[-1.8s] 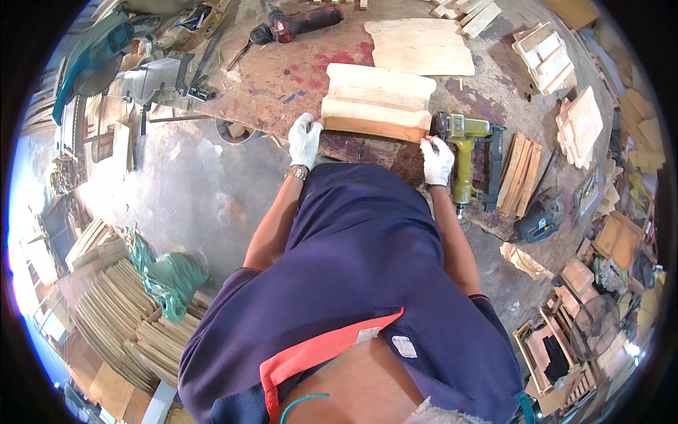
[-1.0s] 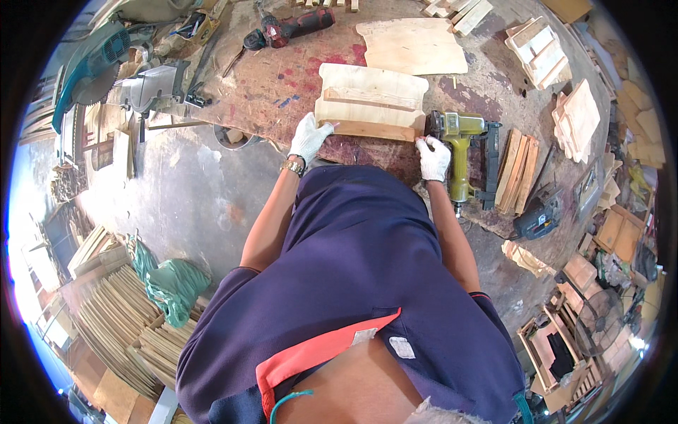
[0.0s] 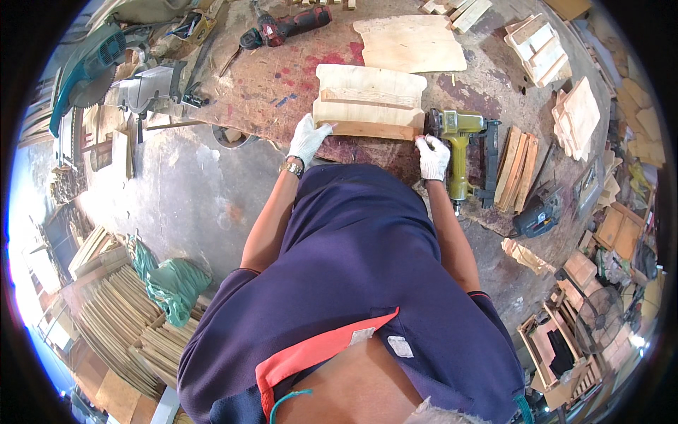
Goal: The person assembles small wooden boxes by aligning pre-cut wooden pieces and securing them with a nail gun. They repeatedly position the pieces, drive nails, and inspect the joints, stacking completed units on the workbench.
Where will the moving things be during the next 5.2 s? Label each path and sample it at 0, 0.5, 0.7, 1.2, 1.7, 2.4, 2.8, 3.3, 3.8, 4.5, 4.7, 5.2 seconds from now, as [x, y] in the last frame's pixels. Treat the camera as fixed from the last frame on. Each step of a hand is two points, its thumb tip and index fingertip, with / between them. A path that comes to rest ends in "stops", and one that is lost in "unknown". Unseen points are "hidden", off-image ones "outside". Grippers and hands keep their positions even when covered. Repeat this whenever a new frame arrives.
pale notched wooden panel with center batten: [370, 101] [369, 100] [370, 100] [372, 98] [372, 96] [374, 90] [354, 90] [290, 119] [351, 115] stops
orange-brown wooden strip: [370, 129] [371, 130] [371, 131] [374, 131] [374, 130] [359, 125] [354, 127] [273, 99] [351, 92] stops
yellow-green nail gun: [463, 145] [464, 144] [466, 144] [467, 167] [456, 166] [422, 152] [439, 148] [458, 143] [476, 118] [485, 115] stops
pale wooden strip: hidden hidden hidden hidden hidden hidden hidden outside outside outside outside [341, 100]
left hand: [334, 125]/[324, 126] [333, 125]/[319, 126] [331, 126]/[316, 125] [339, 124]/[320, 125] [340, 123]/[320, 124] [339, 118]/[322, 117] [322, 110]/[302, 110] [353, 108]/[356, 91] [390, 56]/[383, 45] outside [332, 3]/outside [354, 150]/[352, 139]
right hand: [418, 137]/[418, 138] [447, 144]/[456, 139] [448, 156]/[478, 140] [456, 175]/[456, 170] [442, 175]/[441, 167] [417, 171]/[423, 146] [433, 167]/[439, 152] [446, 156]/[466, 133] [464, 129]/[486, 109] [470, 124]/[491, 111] [455, 113]/[472, 99] [375, 145]/[372, 132]

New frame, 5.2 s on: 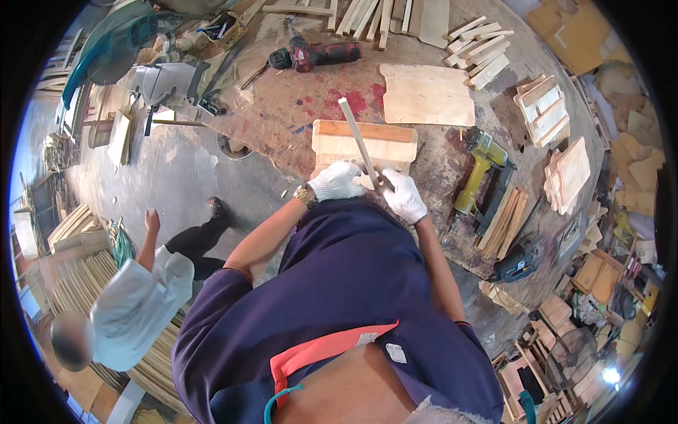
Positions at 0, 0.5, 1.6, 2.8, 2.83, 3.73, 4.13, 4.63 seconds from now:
pale notched wooden panel with center batten: [363, 152] [367, 143] [363, 129] stops
orange-brown wooden strip: [366, 130] [368, 117] [366, 105] stops
pale wooden strip: [359, 142] [414, 153] [356, 158] [355, 162] [355, 162] [356, 157] stops
left hand: [359, 187]/[359, 176] [360, 150]/[366, 141] [315, 157]/[312, 153] [311, 161]/[308, 160] [311, 160]/[308, 159] [314, 144]/[304, 154] [327, 149]/[317, 149] [328, 151]/[322, 150]
right hand: [381, 187]/[379, 173] [417, 194]/[413, 184] [399, 167]/[403, 155] stops

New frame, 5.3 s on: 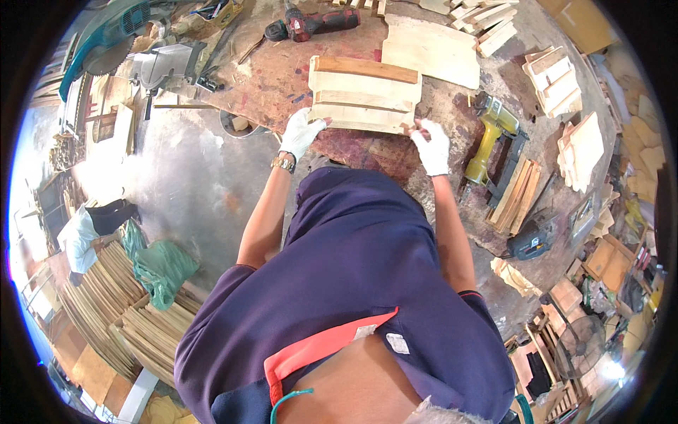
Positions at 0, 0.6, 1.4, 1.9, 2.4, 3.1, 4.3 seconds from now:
pale notched wooden panel with center batten: [364, 94] [369, 94] [371, 89] [371, 86] [372, 83] [372, 80] [345, 103]
yellow-green nail gun: [495, 134] [495, 147] [447, 165] [428, 159] [412, 153] [385, 149] [463, 152]
pale wooden strip: [362, 124] [366, 124] [366, 121] [361, 118] [353, 116] [341, 113] hidden
left hand: [330, 120]/[323, 121] [336, 121]/[316, 120] [337, 120]/[318, 121] [339, 119]/[317, 121] [337, 117]/[318, 118] [331, 114]/[316, 108] [405, 133]/[415, 123]
right hand: [419, 131]/[424, 123] [481, 146]/[503, 137] [435, 173]/[433, 167] [421, 170]/[420, 163] [408, 167]/[408, 152] [384, 167]/[385, 148] [448, 159]/[473, 141]

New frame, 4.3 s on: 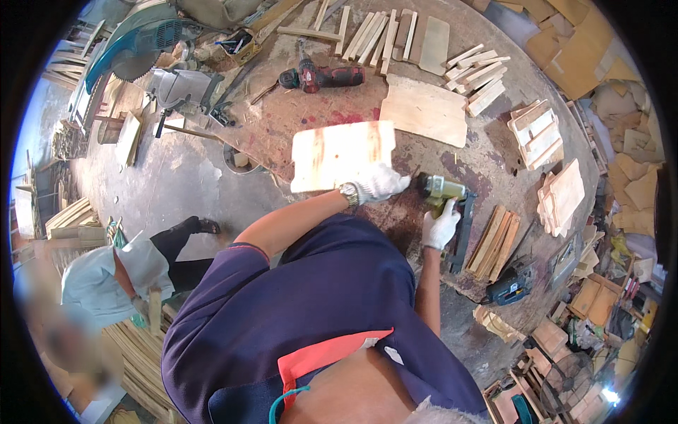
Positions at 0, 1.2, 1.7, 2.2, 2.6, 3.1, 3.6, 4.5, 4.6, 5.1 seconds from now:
pale notched wooden panel with center batten: [342, 155] [364, 162] [353, 147] [357, 143] [367, 143] [373, 144] [376, 145] stops
yellow-green nail gun: [446, 206] [464, 187] stops
dark metal claw hammer: hidden hidden [526, 241] [522, 237] [523, 217] [402, 190] [405, 195] [386, 178] [379, 171] [380, 189]
left hand: [395, 187]/[404, 178] [356, 51]/[343, 39] [328, 119]/[316, 104] [319, 148]/[312, 139] [332, 146]/[319, 147] [340, 145]/[323, 145] [340, 145]/[325, 146] stops
right hand: [433, 213]/[457, 196] [447, 196]/[472, 191] [491, 236]/[497, 238] [514, 251]/[515, 252] [508, 231]/[506, 230] [403, 204]/[409, 201] [405, 205]/[411, 206] [388, 192]/[399, 193] [383, 193]/[394, 192] [381, 197]/[390, 197]

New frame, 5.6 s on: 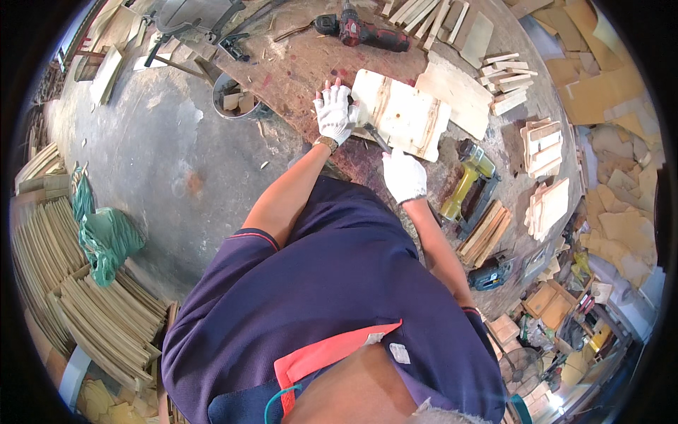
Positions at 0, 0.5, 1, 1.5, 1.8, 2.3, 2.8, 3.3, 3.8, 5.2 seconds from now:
dark metal claw hammer: [381, 144] [378, 147] [402, 132] [408, 132] [396, 132] [397, 113] [392, 130] [426, 130] [416, 143] [471, 118]
left hand: [356, 104]/[347, 91] [356, 104]/[346, 91] [357, 104]/[347, 90] [354, 103]/[347, 91] [353, 103]/[346, 89] [355, 104]/[347, 89] [360, 105]/[346, 88] [360, 107]/[345, 89] [359, 107]/[344, 88] [403, 138]/[411, 114]
right hand: [381, 154]/[392, 158] [378, 163]/[387, 163] [404, 136]/[409, 141] [404, 147]/[411, 152] [396, 141]/[405, 143] [396, 133]/[403, 134] [392, 140]/[399, 142] [420, 148]/[426, 150] [414, 151]/[420, 156] [455, 122]/[451, 129]

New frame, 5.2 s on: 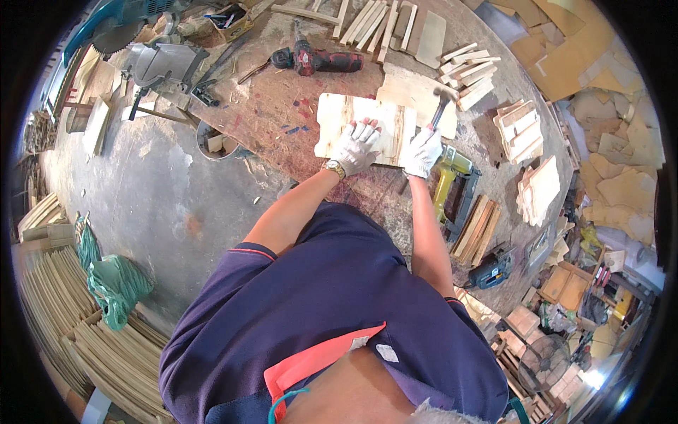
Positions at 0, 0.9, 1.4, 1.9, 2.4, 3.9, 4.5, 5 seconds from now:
pale notched wooden panel with center batten: [366, 130] [365, 128] [365, 128] [366, 129] [365, 128] [348, 122] [460, 136] [532, 135]
dark metal claw hammer: [435, 119] [397, 120] [392, 113] [378, 109] [361, 108] hidden [404, 207] [404, 207]
left hand: [375, 153]/[378, 128] [369, 153]/[375, 131] [365, 151]/[374, 135] [361, 141]/[364, 135] [356, 135]/[356, 139] [331, 125]/[323, 133] [375, 151]/[375, 150] [355, 133]/[357, 140]
right hand: [421, 126]/[419, 134] [392, 124]/[391, 130] [386, 121]/[389, 128] [372, 116]/[370, 124] [360, 114]/[364, 116] [384, 174]/[397, 167] [459, 159]/[454, 151] [497, 161]/[497, 162]

